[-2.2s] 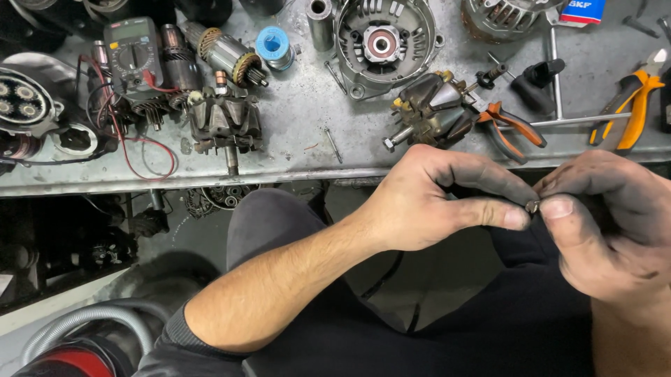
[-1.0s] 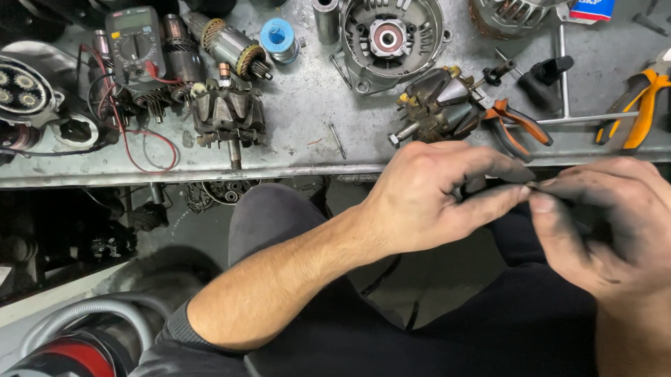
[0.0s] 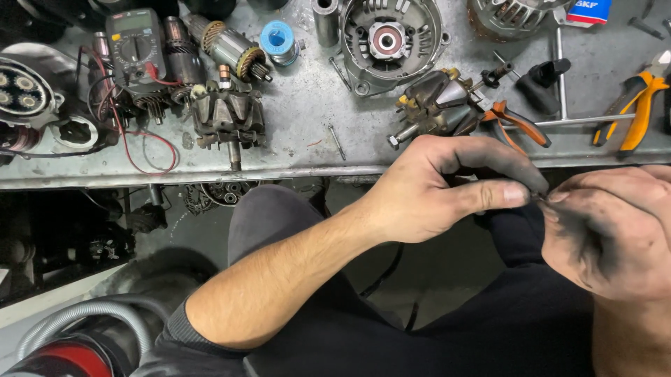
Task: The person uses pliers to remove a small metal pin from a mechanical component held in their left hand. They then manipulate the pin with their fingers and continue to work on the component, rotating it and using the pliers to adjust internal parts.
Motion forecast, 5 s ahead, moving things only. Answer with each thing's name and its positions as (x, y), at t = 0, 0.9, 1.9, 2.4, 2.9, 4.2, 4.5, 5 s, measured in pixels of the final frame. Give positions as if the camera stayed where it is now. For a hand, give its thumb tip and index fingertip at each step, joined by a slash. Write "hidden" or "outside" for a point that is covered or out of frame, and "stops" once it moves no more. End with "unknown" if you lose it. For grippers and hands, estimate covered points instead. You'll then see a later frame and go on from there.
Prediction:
small metal pin: (538, 197) (536, 199) (531, 183) (527, 181) (528, 178) (533, 178) (519, 180) (520, 186)
left hand: (518, 196)/(523, 190) (522, 191)/(534, 188) (519, 186)/(530, 178) (515, 182)/(524, 165) (514, 173)/(521, 174) (523, 198)/(526, 171) (512, 189)/(504, 159) (510, 189)/(520, 179)
right hand: (541, 193)/(574, 195) (543, 192)/(570, 187) (542, 174)/(561, 177) (532, 180)/(557, 175) (547, 172)/(556, 173) (548, 165)/(562, 173) (528, 174)/(540, 168) (541, 177)/(550, 173)

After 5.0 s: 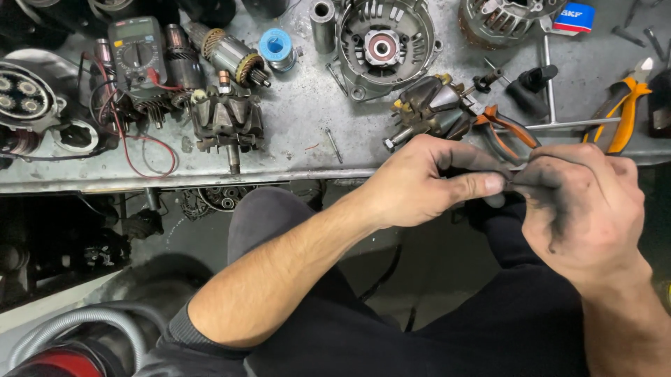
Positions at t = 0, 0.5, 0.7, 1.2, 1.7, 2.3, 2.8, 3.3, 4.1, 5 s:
small metal pin: (507, 182) (511, 175) (514, 174) (510, 183) (518, 168) (511, 166) (502, 167) (519, 191) (495, 160) (506, 174)
left hand: (498, 186)/(508, 176) (498, 173)/(511, 170) (499, 172)/(513, 169) (495, 187)/(498, 183) (493, 172)/(504, 160) (499, 175)/(507, 154) (493, 173)/(489, 149) (504, 198)/(508, 182) (487, 161)/(480, 140) (485, 178)/(499, 156)
right hand: (528, 173)/(535, 169) (520, 171)/(538, 169) (527, 165)/(540, 177) (515, 176)/(502, 177) (548, 167)/(551, 161) (521, 167)/(544, 166) (507, 175)/(526, 166) (535, 161)/(527, 148) (506, 179)/(515, 171) (503, 184)/(525, 162)

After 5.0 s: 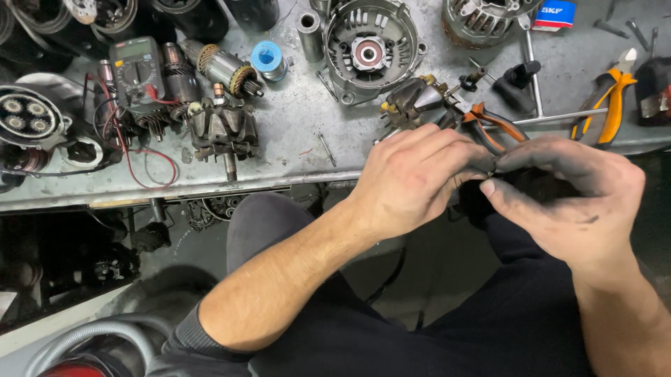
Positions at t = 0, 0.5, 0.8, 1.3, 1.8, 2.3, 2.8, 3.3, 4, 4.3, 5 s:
claw-pole alternator rotor with nut: (416, 106) (416, 106) (416, 106) (416, 106) (435, 113) (443, 107) (444, 115) (512, 174) (471, 193) (476, 227) (468, 165)
left hand: (470, 178)/(481, 156) (480, 184)/(481, 161) (481, 178)/(478, 155) (464, 138)/(462, 138) (406, 127)/(382, 102) (446, 157)/(397, 71) (439, 158)/(413, 74) (482, 229)/(486, 103) (445, 254)/(461, 126) (438, 276)/(479, 172) (480, 220)/(443, 110)
right hand: (489, 183)/(509, 160) (501, 170)/(515, 158) (493, 174)/(507, 153) (503, 158)/(519, 143) (514, 93)/(523, 90) (505, 99)/(510, 83) (486, 104)/(498, 92) (553, 153)/(505, 127) (539, 230)/(501, 125) (543, 295)/(507, 171) (525, 136)/(488, 115)

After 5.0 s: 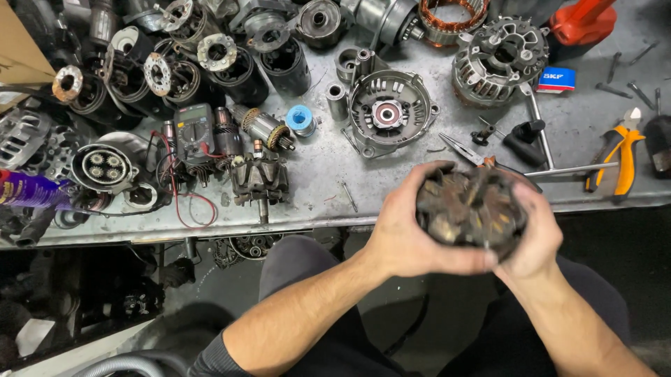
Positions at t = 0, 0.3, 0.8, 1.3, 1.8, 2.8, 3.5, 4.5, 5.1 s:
claw-pole alternator rotor with nut: (469, 213) (454, 217) (457, 227) (459, 224) (459, 224) (449, 229) (419, 193) (434, 176) (437, 168)
black-handled screwdriver: (514, 143) (514, 143) (514, 143) (514, 143) (514, 143) (514, 143) (520, 141) (498, 225) (490, 201)
left hand: (484, 261)/(449, 166) (427, 173)/(420, 170) (439, 195)/(445, 179) (444, 207)/(451, 177) (443, 214)/(448, 176) (449, 258)/(448, 181) (440, 224)/(403, 166) (450, 205)/(418, 156) (452, 203)/(422, 153)
right hand: (523, 189)/(491, 169) (497, 183)/(477, 186) (495, 196)/(471, 195) (498, 205)/(482, 183) (498, 209)/(482, 182) (484, 198)/(466, 199) (519, 142)/(537, 135) (494, 238)/(493, 204) (492, 223)/(478, 204)

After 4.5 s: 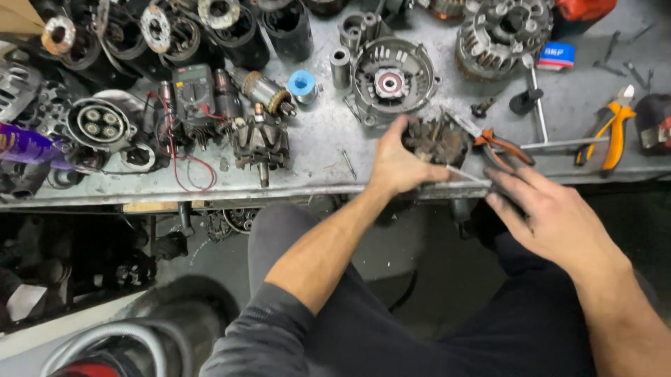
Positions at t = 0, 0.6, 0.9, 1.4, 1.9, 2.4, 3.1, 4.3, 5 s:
claw-pole alternator rotor with nut: (435, 142) (438, 135) (438, 134) (439, 134) (442, 134) (443, 135) (441, 135) (450, 133) (439, 134)
black-handled screwdriver: (496, 190) (484, 168) (482, 167) (483, 166) (484, 167) (485, 171) (484, 171) (472, 135) (466, 134)
left hand: (450, 172)/(419, 124) (452, 170)/(423, 120) (450, 169)/(424, 117) (452, 169)/(425, 118) (454, 169)/(426, 117) (455, 170)/(424, 119) (453, 170)/(425, 122) (437, 168)/(444, 137) (417, 162)/(432, 142)
right hand: (492, 201)/(492, 169) (490, 188)/(477, 170) (490, 191)/(479, 170) (488, 189)/(482, 172) (488, 191)/(479, 172) (490, 193)/(480, 172) (484, 192)/(477, 171) (453, 158)/(466, 129) (454, 161)/(470, 139)

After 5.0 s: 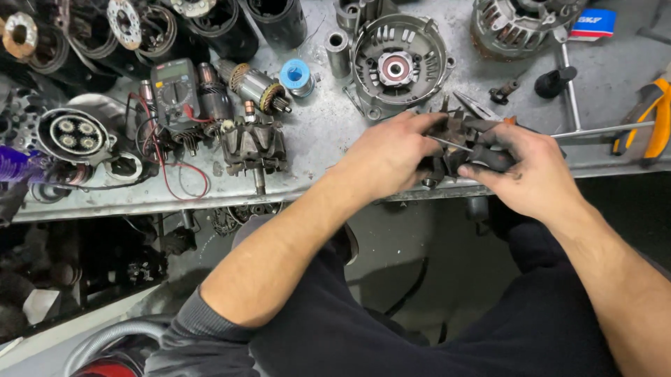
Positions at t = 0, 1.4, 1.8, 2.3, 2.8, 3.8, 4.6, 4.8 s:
black-handled screwdriver: (478, 154) (481, 151) (483, 153) (487, 149) (483, 151) (483, 149) (515, 151) (505, 159)
left hand: (421, 178)/(438, 154) (423, 175)/(437, 152) (422, 174)/(447, 149) (414, 167)/(435, 131) (433, 153)/(430, 123) (443, 136)/(456, 113) (319, 198)/(348, 184) (318, 201)/(342, 190)
right hand: (464, 175)/(483, 148) (466, 171)/(483, 140) (468, 170)/(481, 137) (464, 172)/(485, 151) (464, 173)/(482, 146) (463, 171)/(481, 143) (491, 163)/(502, 147) (485, 171)/(497, 151)

